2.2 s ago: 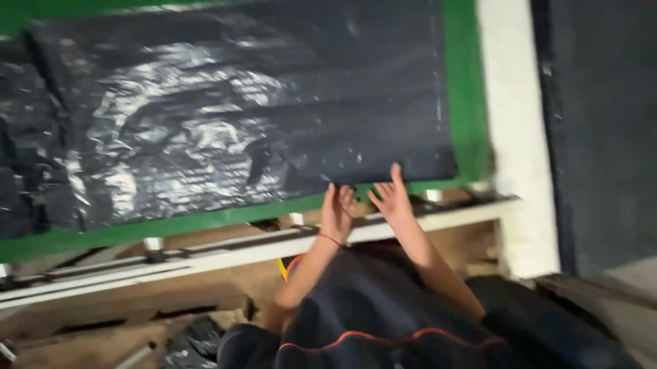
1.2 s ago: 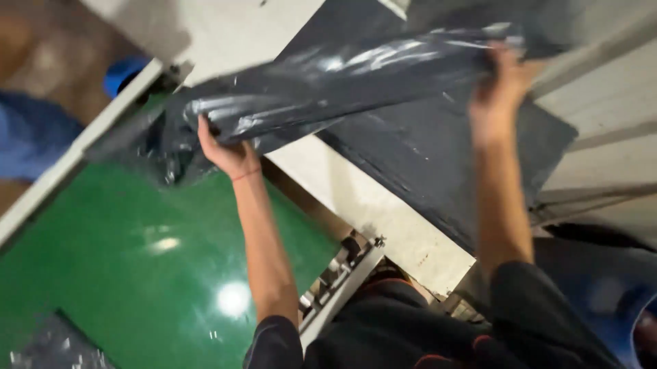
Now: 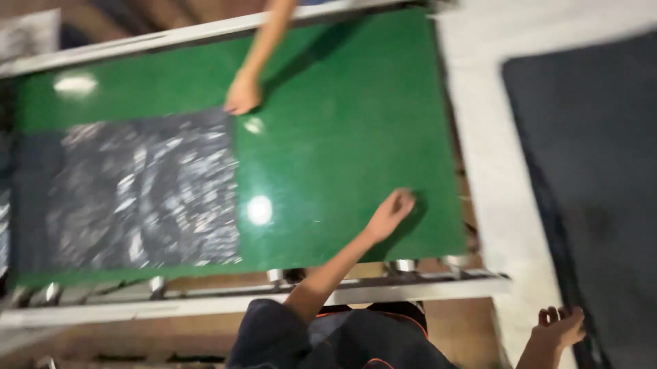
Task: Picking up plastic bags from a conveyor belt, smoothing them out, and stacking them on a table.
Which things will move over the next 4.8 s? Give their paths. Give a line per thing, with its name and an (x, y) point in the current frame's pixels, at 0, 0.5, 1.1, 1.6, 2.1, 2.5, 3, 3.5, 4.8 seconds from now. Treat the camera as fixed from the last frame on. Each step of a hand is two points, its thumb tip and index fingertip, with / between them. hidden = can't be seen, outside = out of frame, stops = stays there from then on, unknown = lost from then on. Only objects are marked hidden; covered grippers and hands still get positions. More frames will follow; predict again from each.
bunch of dark gray plastic bags: (128, 193) (128, 193) (106, 218) (95, 215) (94, 218) (52, 224) (52, 224) (110, 216) (118, 215)
left hand: (409, 203)/(406, 198) (169, 292)/(178, 292) (180, 291)/(174, 273) (184, 285)/(181, 268) (192, 287)/(186, 268) (165, 292)/(162, 276) (162, 316)/(141, 304) (193, 275)/(185, 265) (156, 304)/(156, 291)
right hand: (571, 306)/(570, 311) (247, 203)/(250, 201) (223, 170)/(241, 162) (235, 164)/(246, 158) (235, 165)/(243, 158) (193, 188)/(201, 187) (192, 160)/(198, 166) (222, 154)/(237, 147) (182, 175)/(188, 175)

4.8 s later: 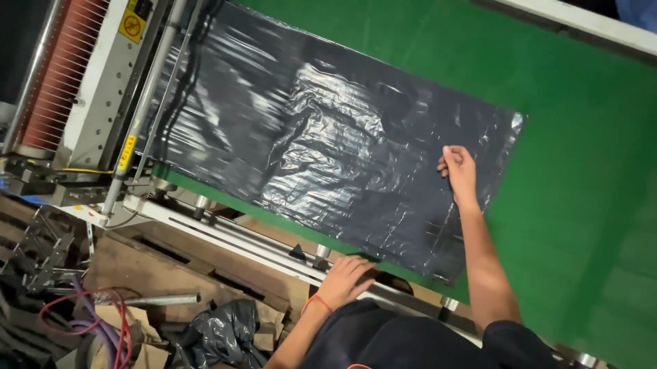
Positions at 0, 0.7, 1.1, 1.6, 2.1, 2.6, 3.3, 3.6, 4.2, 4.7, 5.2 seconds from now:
bunch of dark gray plastic bags: (334, 141) (323, 145) (324, 144) (323, 146) (324, 145) (316, 143) (321, 136) (324, 131) (330, 135) (330, 135) (320, 136)
left hand: (375, 281)/(374, 264) (383, 262)/(386, 245) (384, 262)/(386, 250) (379, 265)/(381, 249) (377, 267)/(379, 250) (374, 279)/(366, 244) (381, 262)/(383, 237) (381, 262)/(384, 237) (363, 266)/(362, 248) (368, 266)/(369, 250) (366, 257)/(365, 234)
right hand: (446, 148)/(445, 150) (486, 137)/(488, 141) (479, 144)/(492, 139) (482, 144)/(496, 140) (438, 162)/(439, 162) (479, 148)/(473, 148) (476, 146)/(492, 139) (468, 151)/(475, 143) (473, 151)/(454, 149) (482, 152)/(464, 152) (469, 149)/(483, 150)

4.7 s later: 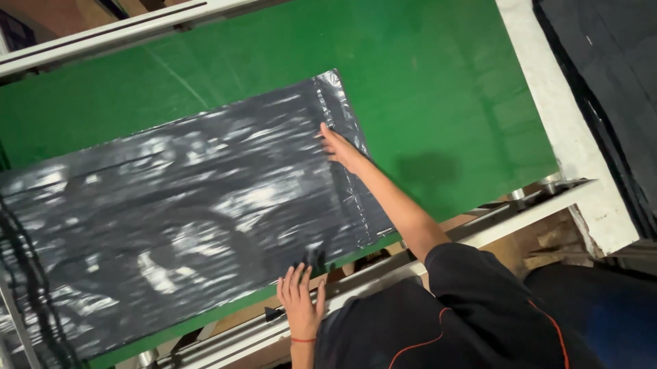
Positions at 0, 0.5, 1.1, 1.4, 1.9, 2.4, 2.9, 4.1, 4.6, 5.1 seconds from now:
left hand: (321, 281)/(310, 269) (319, 272)/(303, 256) (320, 270)/(303, 252) (318, 268)/(302, 252) (328, 273)/(314, 258) (327, 271)/(310, 252) (326, 265)/(305, 247) (288, 282)/(273, 272) (323, 276)/(290, 268) (330, 253)/(326, 251)
right hand: (322, 126)/(316, 132) (321, 125)/(333, 115) (323, 121)/(332, 120) (327, 129)/(331, 129) (310, 134)/(304, 141) (323, 121)/(326, 121) (323, 129)/(331, 120) (304, 139)/(294, 149) (308, 136)/(315, 134) (317, 142)/(326, 125)

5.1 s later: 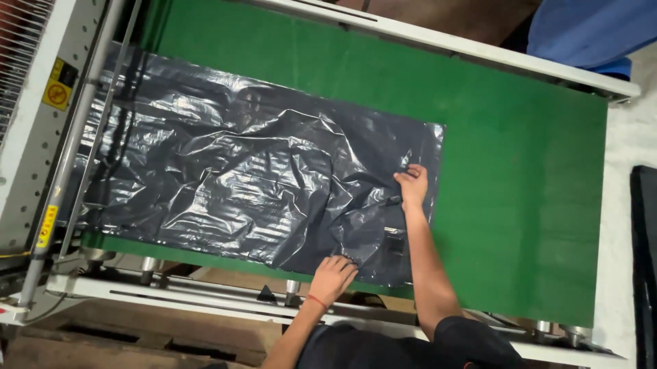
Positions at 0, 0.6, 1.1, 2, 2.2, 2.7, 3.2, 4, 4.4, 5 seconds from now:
bunch of dark gray plastic bags: (262, 169) (270, 170) (272, 177) (269, 179) (273, 176) (266, 176) (272, 174) (267, 169) (267, 172) (270, 176)
left hand: (357, 271)/(354, 269) (363, 283)/(362, 269) (361, 297)/(360, 285) (352, 293)/(345, 266) (350, 289)/(344, 264) (348, 284)/(345, 268) (360, 283)/(361, 270) (350, 277)/(344, 251) (345, 285)/(340, 261) (344, 284)/(340, 262)
right hand: (395, 174)/(411, 166) (407, 154)/(407, 146) (366, 186)/(361, 173) (407, 163)/(416, 159) (406, 169)/(415, 158) (375, 216)/(374, 210) (387, 202)/(388, 195) (409, 168)/(422, 176) (409, 165)/(420, 156) (358, 202)/(353, 187)

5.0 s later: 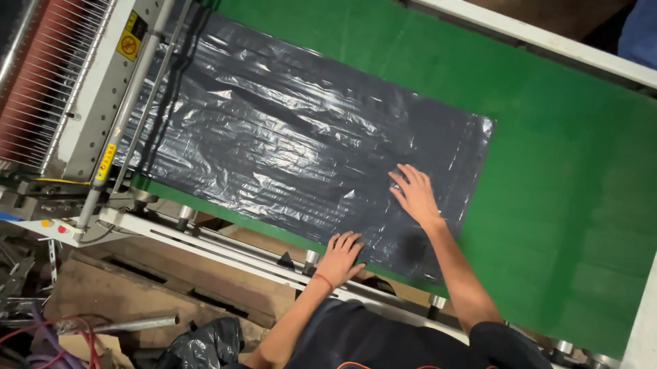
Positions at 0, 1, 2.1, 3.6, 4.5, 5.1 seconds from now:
bunch of dark gray plastic bags: (308, 149) (312, 146) (385, 161) outside hidden hidden
bunch of dark gray plastic bags: hidden hidden (223, 94) (223, 94) (223, 94) (301, 115)
left hand: (363, 266)/(362, 245) (365, 272)/(366, 258) (385, 237)/(386, 242) outside (402, 261)/(401, 246) (393, 254)/(396, 249)
right hand: (390, 189)/(388, 173) (434, 180)/(426, 177) (500, 256)/(492, 269) outside (495, 182)/(469, 180) (456, 130)/(471, 139)

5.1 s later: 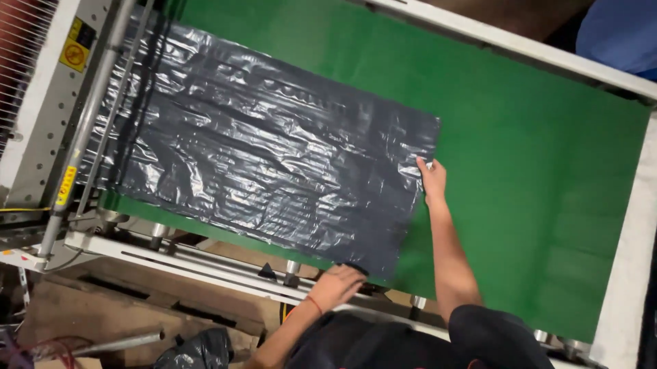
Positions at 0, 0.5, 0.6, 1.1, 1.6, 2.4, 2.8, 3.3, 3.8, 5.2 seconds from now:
bunch of dark gray plastic bags: (267, 152) (275, 157) (271, 155) (274, 168) (268, 170) (265, 160) (267, 158) (268, 160) (262, 159) (266, 164)
left hand: (363, 285)/(366, 279) (347, 279)/(348, 259) (345, 279)/(346, 259) (352, 280)/(352, 261) (356, 296)/(356, 277) (346, 284)/(344, 260) (335, 270)/(335, 256) (325, 258)/(323, 253) (345, 277)/(345, 260) (325, 257)/(321, 252)
right hand: (418, 157)/(434, 163) (421, 159)/(434, 159) (422, 159)/(436, 161) (413, 181)/(416, 181) (422, 174)/(400, 173) (416, 165)/(428, 164) (418, 166)/(430, 162) (420, 165)/(435, 164) (409, 166)/(400, 165) (420, 163)/(433, 165)

